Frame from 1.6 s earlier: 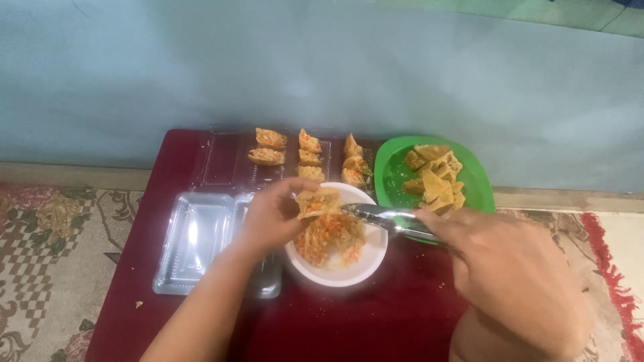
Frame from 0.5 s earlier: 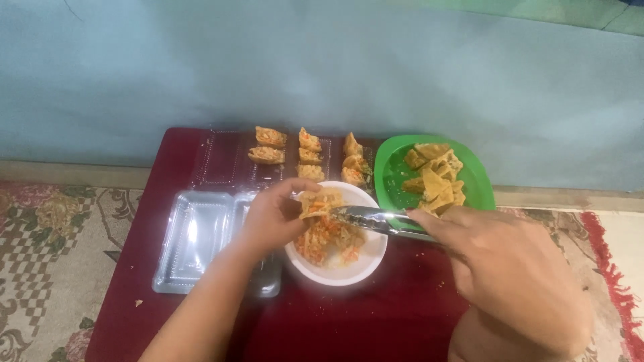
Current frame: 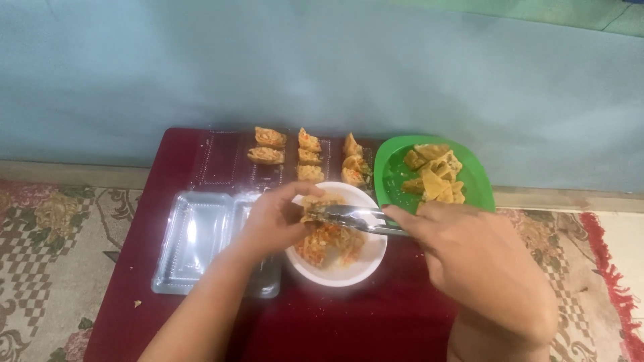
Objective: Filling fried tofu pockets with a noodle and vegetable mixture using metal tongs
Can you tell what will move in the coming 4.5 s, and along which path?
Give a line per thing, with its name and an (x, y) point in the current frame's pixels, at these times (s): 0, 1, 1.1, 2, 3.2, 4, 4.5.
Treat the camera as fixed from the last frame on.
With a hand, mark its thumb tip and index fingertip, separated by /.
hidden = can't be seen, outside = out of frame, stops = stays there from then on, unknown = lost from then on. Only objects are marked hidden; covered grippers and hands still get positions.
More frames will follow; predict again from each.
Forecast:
metal tongs: (370, 219) (382, 229) (370, 237) (387, 238) (364, 231) stops
fried tofu pocket: (319, 208) (300, 176) (302, 177) (293, 184) (285, 191) stops
left hand: (307, 231)/(320, 198) (299, 198)/(291, 165) (301, 200)/(294, 168) (293, 207)/(284, 176) (291, 208)/(275, 182) stops
right hand: (434, 238)/(395, 208) (408, 245)/(380, 219) (405, 251)/(365, 213) (422, 264)/(406, 233) (387, 248)/(382, 236) (390, 248)/(391, 236) (378, 256)/(382, 230)

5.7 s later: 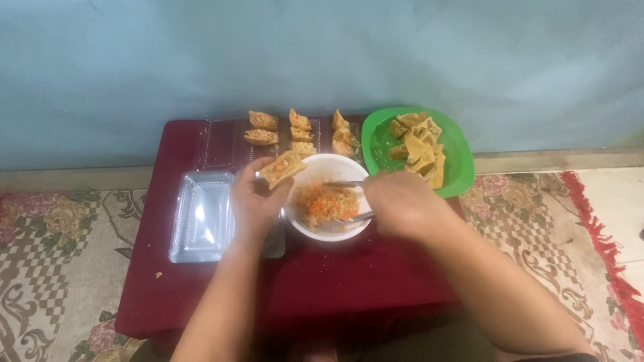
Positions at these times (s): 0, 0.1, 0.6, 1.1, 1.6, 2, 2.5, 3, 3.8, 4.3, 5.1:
metal tongs: (360, 199) (354, 199) (375, 188) (378, 202) (379, 206) (388, 188) (366, 184) (359, 179) (354, 179) (365, 196) (351, 197)
fried tofu pocket: (283, 168) (283, 169) (281, 168) (286, 170) (292, 177) (297, 179) (306, 187) (304, 183) (304, 185) (291, 171) (291, 172)
left hand: (290, 183)/(271, 161) (290, 185)/(272, 161) (289, 183)/(271, 160) (289, 182)/(274, 161) (299, 190)/(285, 168) (296, 198)/(290, 168) (307, 202)/(300, 175) (307, 202)/(299, 171) (307, 201)/(300, 173) (297, 189)/(283, 163) (295, 190)/(284, 165)
right hand: (387, 215)/(380, 204) (373, 208)/(366, 193) (398, 205)/(388, 175) (407, 213)/(398, 200) (414, 213)/(404, 213) (434, 193)/(410, 175) (404, 183)/(382, 169) (400, 176)/(372, 158) (394, 182)/(369, 165) (391, 192)/(371, 187) (371, 200)/(358, 190)

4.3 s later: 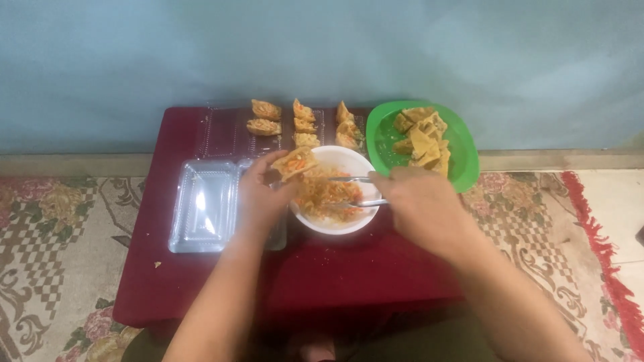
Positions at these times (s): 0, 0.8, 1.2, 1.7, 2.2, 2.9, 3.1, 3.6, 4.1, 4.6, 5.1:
metal tongs: (370, 191) (355, 192) (384, 187) (374, 172) (370, 173) (372, 174) (361, 178) (364, 177) (376, 174) (366, 190) (394, 177)
fried tofu pocket: (295, 164) (295, 165) (301, 168) (307, 173) (306, 174) (306, 171) (306, 174) (307, 178) (299, 165) (296, 163) (300, 168)
left hand: (300, 182)/(287, 155) (298, 183)/(287, 158) (304, 184)/(293, 158) (307, 188)/(303, 160) (308, 191)/(303, 165) (309, 190)/(301, 160) (307, 192)/(302, 161) (308, 195)/(304, 164) (302, 179)/(290, 155) (298, 182)/(287, 157) (298, 186)/(292, 156)
right hand: (397, 188)/(376, 183) (376, 196)/(363, 185) (422, 187)/(401, 180) (412, 182)/(389, 165) (411, 176)/(384, 167) (417, 169)/(386, 167) (404, 174)/(375, 171) (407, 177)/(376, 172) (423, 176)/(393, 168) (397, 189)/(378, 187) (441, 189)/(416, 165)

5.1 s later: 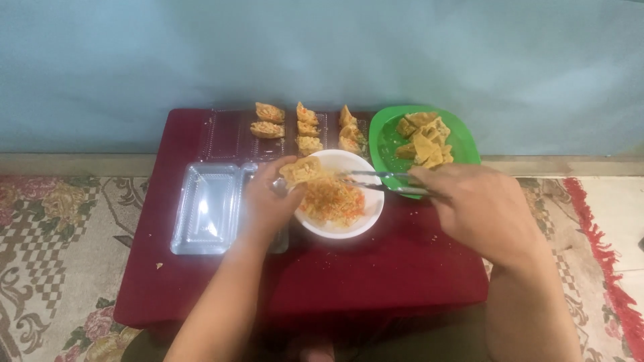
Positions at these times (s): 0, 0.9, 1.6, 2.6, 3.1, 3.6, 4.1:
metal tongs: (394, 182) (373, 173) (376, 176) (392, 192) (374, 176) (379, 199) (359, 198)
fried tofu pocket: (301, 171) (310, 179) (313, 179) (302, 172) (303, 175) (299, 167) (299, 168)
left hand: (299, 190)/(294, 160) (307, 199)/(303, 168) (311, 197)/(305, 169) (300, 190)/(294, 160) (302, 196)/(296, 164) (300, 191)/(290, 161) (299, 188)/(288, 160)
right hand: (441, 195)/(417, 171) (422, 179)/(393, 157) (418, 182)/(394, 161) (435, 200)/(425, 202) (421, 184)/(396, 158) (413, 206)/(394, 196) (386, 203)/(373, 199)

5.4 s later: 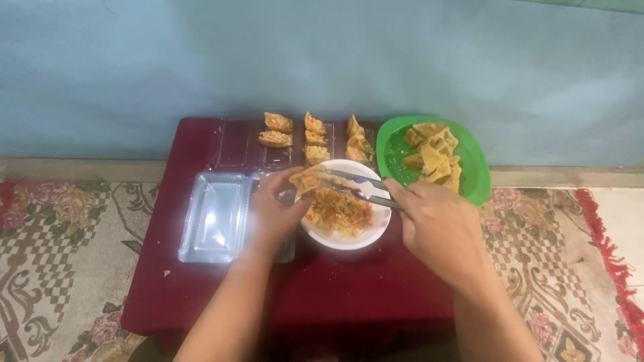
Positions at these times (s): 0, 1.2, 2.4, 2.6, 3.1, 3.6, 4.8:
metal tongs: (369, 190) (394, 203) (382, 188) (383, 186) (381, 191) (383, 194) (395, 191)
fried tofu pocket: (308, 179) (313, 180) (311, 178) (312, 179) (315, 184) (318, 184) (317, 190)
right hand: (403, 205)/(393, 193) (428, 220)/(418, 203) (412, 204)/(395, 183) (416, 202)/(400, 178) (418, 196)/(401, 194) (428, 197)/(406, 193) (435, 199)/(415, 190)

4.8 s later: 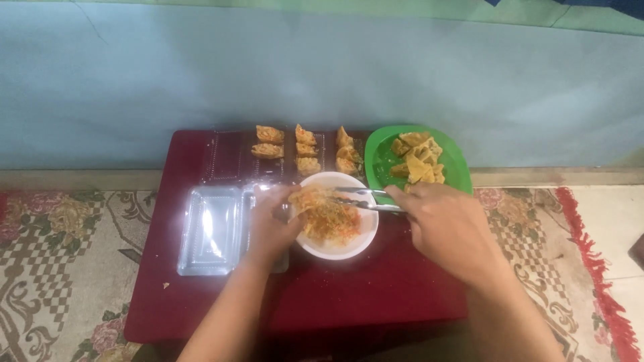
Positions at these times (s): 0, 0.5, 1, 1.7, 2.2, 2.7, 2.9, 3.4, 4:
metal tongs: (379, 199) (391, 211) (382, 214) (380, 217) (383, 199) (362, 209) (360, 212) (368, 209) (369, 226)
fried tofu pocket: (308, 197) (295, 194) (298, 215) (295, 215) (297, 212) (301, 217) stops
left hand: (306, 216)/(299, 187) (298, 212)/(289, 185) (308, 224)/(290, 204) (302, 225)/(287, 202) (296, 229)/(282, 201) (302, 233)/(290, 204) (307, 233)/(293, 202) (310, 235)/(293, 205) (304, 236)/(296, 208)
right hand: (415, 207)/(398, 198) (420, 221)/(410, 214) (408, 228)/(405, 223) (408, 228)/(401, 228) (425, 202)/(407, 204) (388, 201)/(382, 206) (388, 203)/(376, 206) (409, 211)/(386, 207) (413, 235)/(382, 206)

